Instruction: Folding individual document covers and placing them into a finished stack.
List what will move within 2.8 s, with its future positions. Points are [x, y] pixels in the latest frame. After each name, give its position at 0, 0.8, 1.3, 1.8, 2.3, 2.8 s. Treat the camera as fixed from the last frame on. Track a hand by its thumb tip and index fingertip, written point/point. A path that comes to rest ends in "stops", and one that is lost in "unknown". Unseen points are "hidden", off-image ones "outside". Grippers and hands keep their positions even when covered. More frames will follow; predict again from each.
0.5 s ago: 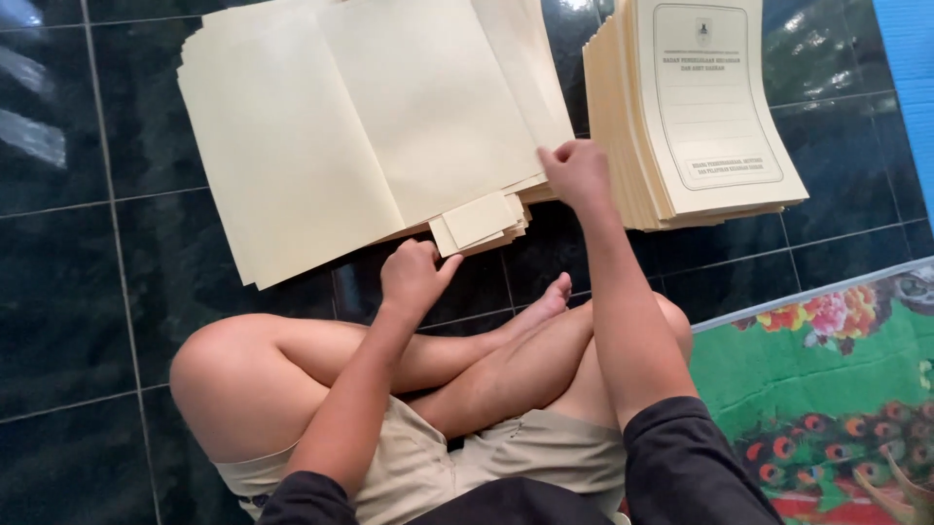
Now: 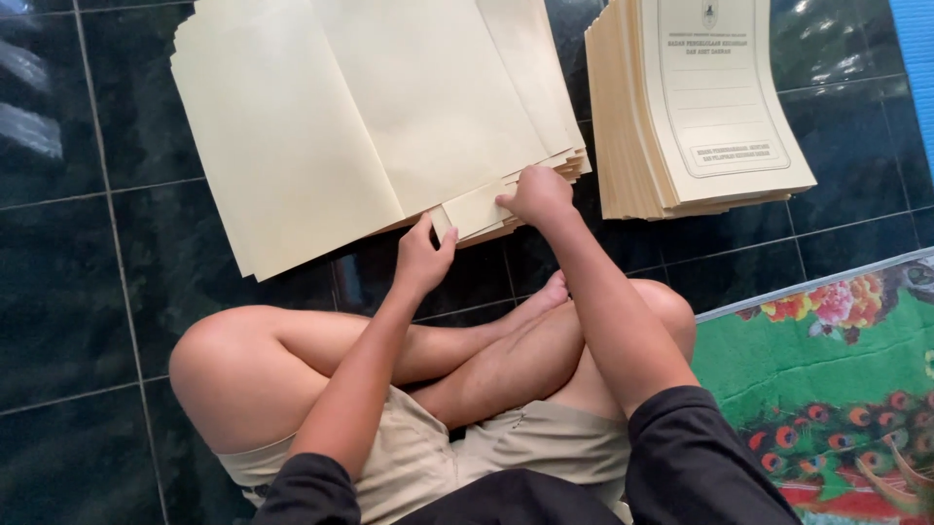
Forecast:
right hand: [501, 200]/[529, 197] [492, 210]/[514, 218] [505, 214]/[510, 215] [507, 211]/[513, 208] [513, 212]/[516, 206] [513, 198]/[542, 218]

